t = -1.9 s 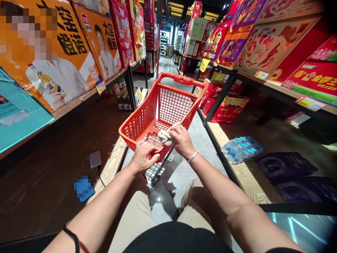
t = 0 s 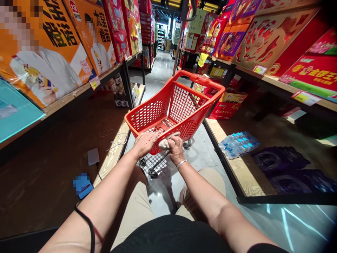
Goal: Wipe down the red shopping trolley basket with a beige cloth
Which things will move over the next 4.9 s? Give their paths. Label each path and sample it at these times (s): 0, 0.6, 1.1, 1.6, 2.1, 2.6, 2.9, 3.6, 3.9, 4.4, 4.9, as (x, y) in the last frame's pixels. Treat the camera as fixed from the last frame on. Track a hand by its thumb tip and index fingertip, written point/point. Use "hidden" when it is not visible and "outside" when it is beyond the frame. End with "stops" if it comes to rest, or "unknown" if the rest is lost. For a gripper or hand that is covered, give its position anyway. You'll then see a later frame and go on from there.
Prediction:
beige cloth: (165, 143) (167, 145) (173, 130) (188, 124) (167, 132) (174, 131) (174, 140) (168, 142) (192, 116) (180, 121) (173, 120)
left hand: (157, 135)/(159, 138) (153, 145)/(157, 139) (152, 146)/(156, 141) (152, 143)/(152, 143) (157, 143)/(156, 126) (159, 140)/(162, 126) stops
right hand: (169, 146)/(165, 142) (174, 148)/(169, 142) (180, 135)/(174, 127) (195, 126)/(188, 121) (178, 134)/(169, 128) (180, 139)/(174, 130) (181, 141)/(174, 139) (176, 146)/(169, 141) (199, 124)/(194, 112) (185, 121)/(182, 119) (183, 123)/(177, 119)

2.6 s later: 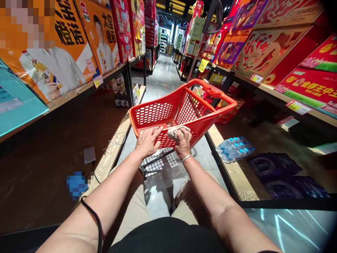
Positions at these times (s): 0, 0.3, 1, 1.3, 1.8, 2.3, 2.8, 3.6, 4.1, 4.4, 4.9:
red shopping trolley: (175, 120) (175, 119) (173, 119) (173, 119) (173, 118) (172, 117) (172, 117) (171, 116) (172, 115) (174, 113) (175, 113)
beige cloth: (173, 133) (173, 141) (167, 144) (192, 118) (180, 123) (173, 122) (186, 116) (180, 117) (188, 113) (178, 119) (170, 139)
left hand: (159, 141)/(162, 127) (159, 140)/(163, 127) (158, 140)/(162, 127) (158, 140)/(162, 128) (158, 139)/(162, 127) (158, 138)/(162, 127) (159, 138)/(162, 126) (157, 135)/(159, 125) (163, 133)/(165, 120) (161, 132)/(164, 120) (160, 132)/(164, 120)
right hand: (178, 141)/(174, 131) (179, 143)/(173, 141) (175, 147)/(168, 142) (198, 126)/(194, 115) (185, 123)/(181, 121) (182, 126)/(177, 121) (193, 118)/(190, 116) (188, 121)/(183, 118) (194, 116)/(190, 113) (184, 128)/(180, 117) (176, 141)/(170, 137)

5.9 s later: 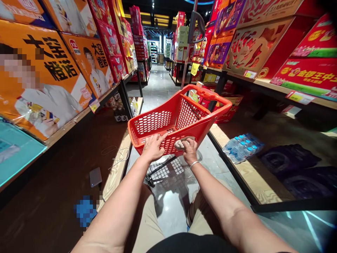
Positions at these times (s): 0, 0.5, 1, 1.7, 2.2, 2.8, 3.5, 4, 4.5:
beige cloth: (180, 144) (186, 131) (188, 130) (193, 126) (194, 123) (200, 120) (189, 137) (184, 145) (187, 145)
left hand: (162, 147)/(167, 133) (160, 142)/(163, 133) (165, 139)/(165, 129) (170, 140)/(171, 129) (168, 140)/(170, 129) (168, 141)/(169, 130) (166, 139)/(167, 129) (165, 136)/(167, 125) (165, 135)/(168, 126)
right hand: (186, 149)/(181, 143) (192, 139)/(187, 130) (195, 137)/(190, 128) (199, 132)/(195, 124) (203, 130)/(198, 120) (208, 124)/(202, 116) (196, 140)/(191, 135) (191, 145)/(185, 142) (194, 145)/(188, 142)

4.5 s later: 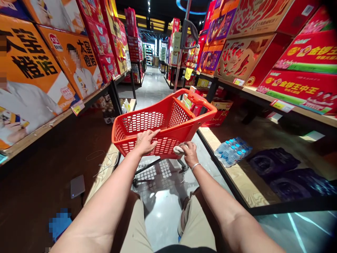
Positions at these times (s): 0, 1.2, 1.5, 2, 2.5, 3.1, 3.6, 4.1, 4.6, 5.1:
red shopping trolley: (160, 129) (162, 133) (162, 135) (164, 135) (164, 133) (165, 130) (164, 126) (163, 124) stops
beige cloth: (179, 150) (200, 121) (187, 129) (181, 155) (185, 148) (194, 124) (211, 115) (197, 119) (196, 117) (201, 113)
left hand: (156, 140)/(160, 130) (174, 144)/(173, 129) (173, 145)/(175, 133) (176, 146)/(177, 133) (175, 143)/(176, 131) (175, 140)/(176, 130) (172, 131)/(173, 125) (183, 129)/(184, 118) (176, 121)/(177, 117) (178, 123)/(178, 120)
right hand: (186, 150)/(179, 147) (207, 126)/(201, 119) (197, 132)/(188, 126) (190, 160)/(183, 155) (195, 150)/(187, 144) (201, 131)/(195, 123) (219, 121)/(212, 114) (207, 125)/(197, 116) (203, 123)/(194, 116) (202, 120)/(198, 115)

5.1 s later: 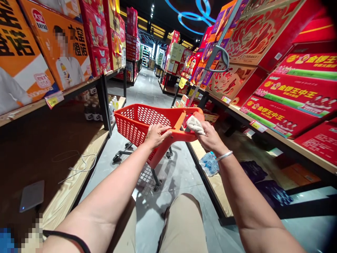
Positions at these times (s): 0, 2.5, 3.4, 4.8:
red shopping trolley: (157, 129) (150, 131) (154, 130) (165, 133)
beige cloth: (194, 125) (185, 111) (193, 122) (203, 118)
left hand: (171, 131)/(171, 128) (164, 142)/(163, 137) (164, 141)/(161, 138) (143, 123)/(139, 131)
right hand: (195, 132)/(192, 126) (186, 114)/(187, 112) (193, 126)/(189, 123) (204, 123)/(202, 120)

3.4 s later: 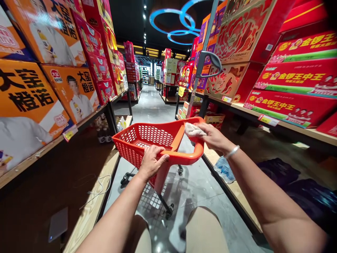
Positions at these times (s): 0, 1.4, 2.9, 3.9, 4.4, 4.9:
red shopping trolley: (157, 145) (169, 145) (166, 146) (161, 147) (161, 145) (167, 140)
beige cloth: (193, 130) (204, 124) (195, 152) (200, 149) (172, 155) (201, 123)
left hand: (168, 154)/(165, 152) (145, 141)/(143, 148) (143, 140)/(145, 148) (169, 147)/(170, 153) (156, 143)/(159, 139) (179, 149)/(177, 137)
right hand: (194, 135)/(189, 132) (206, 128)/(204, 126) (194, 157)/(194, 155) (204, 156)/(199, 147) (183, 163)/(174, 152) (205, 128)/(202, 124)

